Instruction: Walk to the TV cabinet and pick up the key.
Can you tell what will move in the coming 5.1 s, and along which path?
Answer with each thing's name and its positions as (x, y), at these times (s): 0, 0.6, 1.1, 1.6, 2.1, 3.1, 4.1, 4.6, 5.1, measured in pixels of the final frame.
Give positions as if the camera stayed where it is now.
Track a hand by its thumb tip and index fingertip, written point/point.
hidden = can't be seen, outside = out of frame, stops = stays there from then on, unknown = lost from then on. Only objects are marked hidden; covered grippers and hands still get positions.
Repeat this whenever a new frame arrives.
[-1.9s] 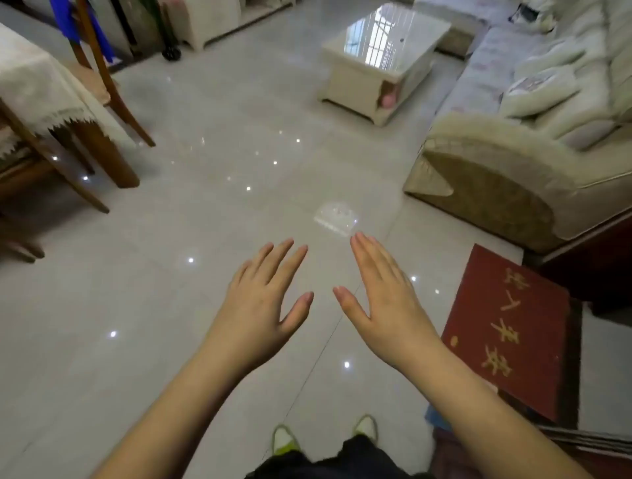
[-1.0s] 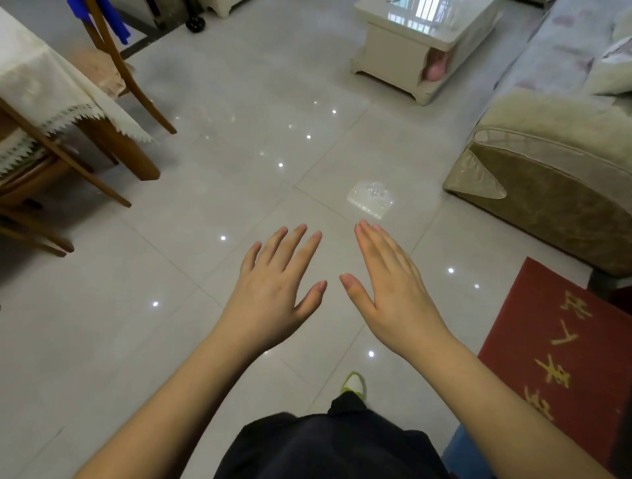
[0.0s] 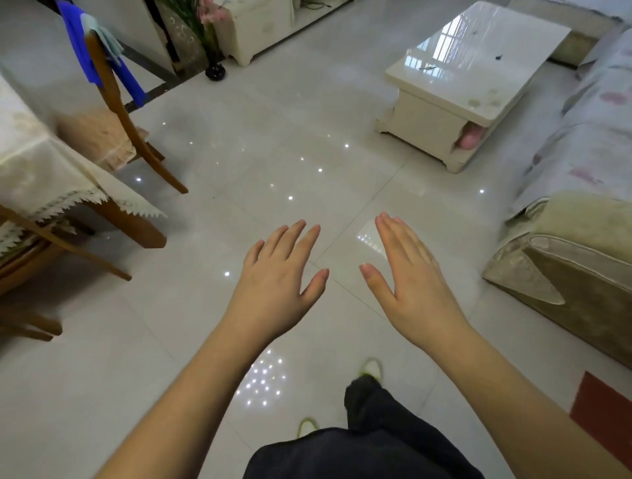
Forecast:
left hand: (322, 270)/(312, 226) (350, 117)/(335, 95) (311, 50)/(298, 31) outside outside outside outside outside outside
right hand: (364, 263)/(379, 216) (375, 103)/(377, 82) (324, 41)/(327, 24) outside outside outside outside outside outside

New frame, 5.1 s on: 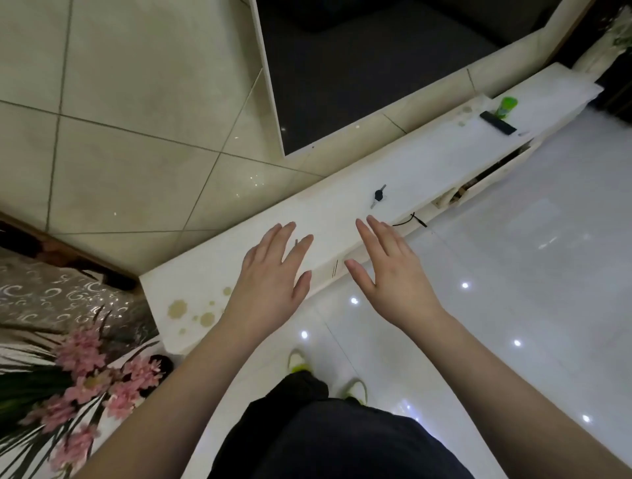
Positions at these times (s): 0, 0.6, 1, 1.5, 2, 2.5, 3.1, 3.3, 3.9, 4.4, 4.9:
single black-headed key: (295, 250) (295, 250) (295, 250) (295, 250) (299, 253) (332, 223) (360, 179) (363, 180) (356, 184) (358, 184) (403, 161)
pair of black-headed keys on a ring: (379, 196) (379, 196) (379, 196) (379, 196) (379, 196) (379, 196) (379, 196) (379, 196) (379, 195) (381, 194) (417, 164)
left hand: (304, 274)/(304, 240) (287, 215)/(291, 194) (292, 234)/(293, 226) (300, 250)/(289, 247) (296, 253)/(291, 255) (326, 219)/(328, 220) (369, 175)/(371, 171) (370, 175)/(378, 175) (362, 181)/(368, 183) (364, 180)/(371, 184) (414, 161)/(423, 158)
right hand: (349, 260)/(361, 222) (319, 193)/(331, 173) (320, 214)/(328, 198) (333, 228)/(336, 214) (340, 228)/(344, 215) (358, 216)/(363, 203) (387, 193)/(393, 183) (387, 190)/(392, 182) (382, 199)/(383, 200) (388, 193)/(385, 196) (415, 152)/(412, 157)

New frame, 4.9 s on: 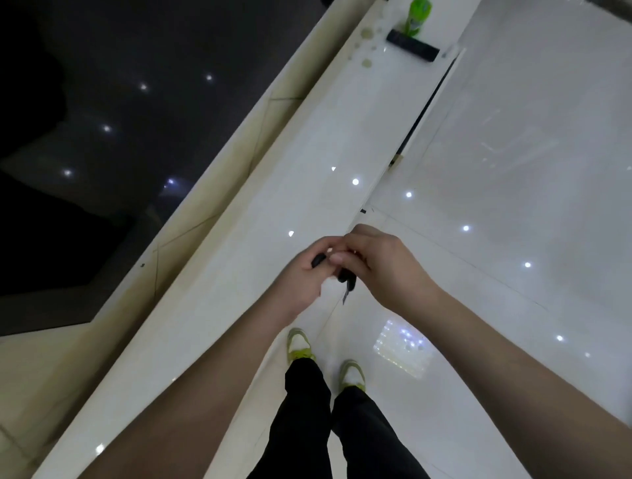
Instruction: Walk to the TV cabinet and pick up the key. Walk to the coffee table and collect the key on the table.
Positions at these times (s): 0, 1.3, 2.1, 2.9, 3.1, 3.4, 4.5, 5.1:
single black-headed key: (318, 260) outside hidden hidden hidden hidden outside outside
pair of black-headed keys on a ring: (347, 277) outside outside hidden hidden outside outside outside
left hand: (337, 253)/(352, 246) outside outside outside unknown
right hand: (335, 253)/(332, 258) outside outside outside outside outside outside outside

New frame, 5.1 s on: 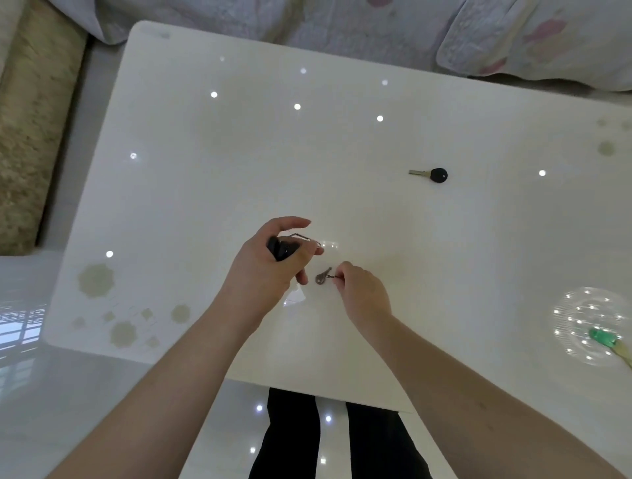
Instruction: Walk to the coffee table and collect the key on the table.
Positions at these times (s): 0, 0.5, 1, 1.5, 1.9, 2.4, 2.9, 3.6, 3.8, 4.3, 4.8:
single black-headed key: (274, 245) (319, 240) (387, 192) (390, 176) (389, 170) (439, 204) (566, 254) outside outside outside outside
pair of black-headed keys on a ring: (286, 249) (332, 244) (399, 198) (401, 181) (400, 175) (449, 210) (574, 264) outside outside outside outside
small silver keys on a ring: (324, 277) (393, 245) (456, 233) hidden hidden hidden hidden hidden hidden hidden hidden
single key with round black head: (433, 175) (433, 175) (433, 175) (437, 174) (433, 177) (470, 219) (569, 318) (597, 349) (605, 357) (626, 380) outside
brass key with green tag: (611, 343) (611, 343) (611, 343) (611, 343) (611, 343) (611, 343) (611, 343) (605, 340) (599, 337) (628, 359) outside
left hand: (309, 244)/(309, 225) (355, 236)/(353, 239) (424, 190)/(420, 193) (426, 173)/(420, 176) (422, 167)/(419, 171) (475, 205)/(470, 207) (607, 268)/(594, 268) outside outside outside outside
right hand: (338, 274)/(341, 276) (403, 237)/(400, 245) (469, 194)/(475, 205) (446, 174)/(445, 164) (436, 182)/(450, 177) (477, 216)/(485, 219) (602, 305)/(579, 315) (620, 347)/outside (610, 346)/(622, 352) outside/(620, 378) outside

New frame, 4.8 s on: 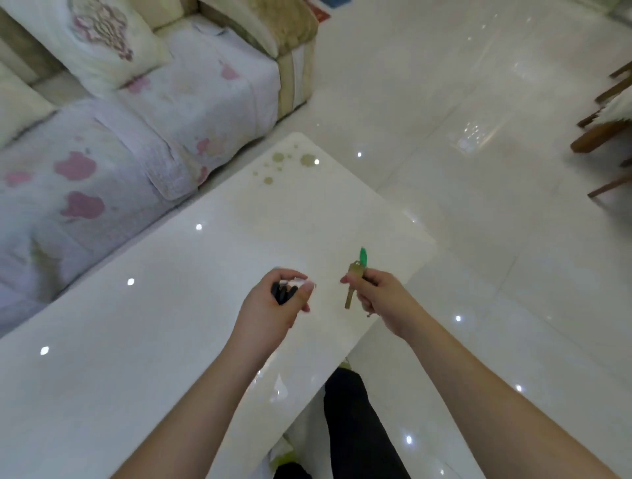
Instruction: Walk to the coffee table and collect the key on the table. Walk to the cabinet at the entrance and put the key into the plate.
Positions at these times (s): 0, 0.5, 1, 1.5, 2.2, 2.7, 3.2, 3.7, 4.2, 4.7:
single black-headed key: (275, 290) (329, 383) outside hidden hidden hidden hidden hidden hidden hidden
pair of black-headed keys on a ring: (287, 293) (350, 390) outside outside outside outside outside outside outside outside
single key with round black head: (418, 283) (515, 338) outside hidden hidden outside outside hidden hidden hidden
brass key with green tag: (357, 269) (444, 389) outside outside outside outside outside outside outside outside
left hand: (310, 281)/(306, 278) (392, 383)/(387, 376) outside outside outside outside outside outside outside outside
right hand: (348, 272)/(342, 281) (429, 390)/(443, 415) outside outside outside outside outside outside outside outside

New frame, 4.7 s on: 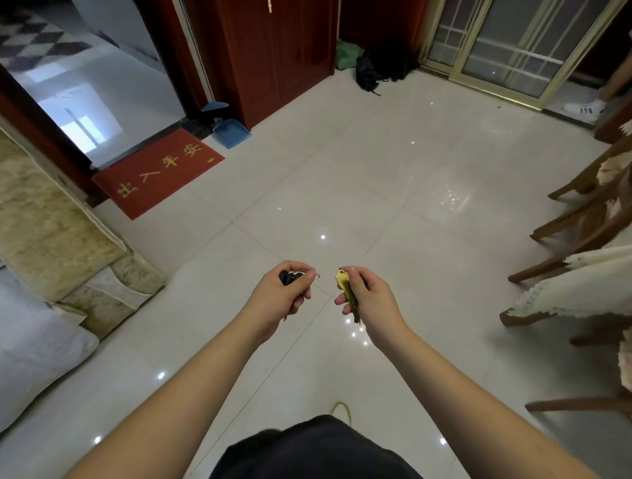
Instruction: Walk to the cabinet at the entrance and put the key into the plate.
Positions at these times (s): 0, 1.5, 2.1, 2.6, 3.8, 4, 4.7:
pair of black-headed keys on a ring: (291, 278) (284, 63) (265, 34) (250, 2) outside outside outside
single key with round black head: hidden (321, 71) (297, 37) (280, 11) outside outside outside
brass key with green tag: (345, 283) (315, 65) (292, 33) (275, 7) outside outside outside
left hand: (313, 272)/(314, 273) (295, 58)/(296, 61) (274, 29)/(275, 31) outside outside outside outside
right hand: (350, 269)/(338, 274) (316, 57)/(310, 63) (293, 27)/(288, 32) (276, 0)/(272, 5) outside outside outside

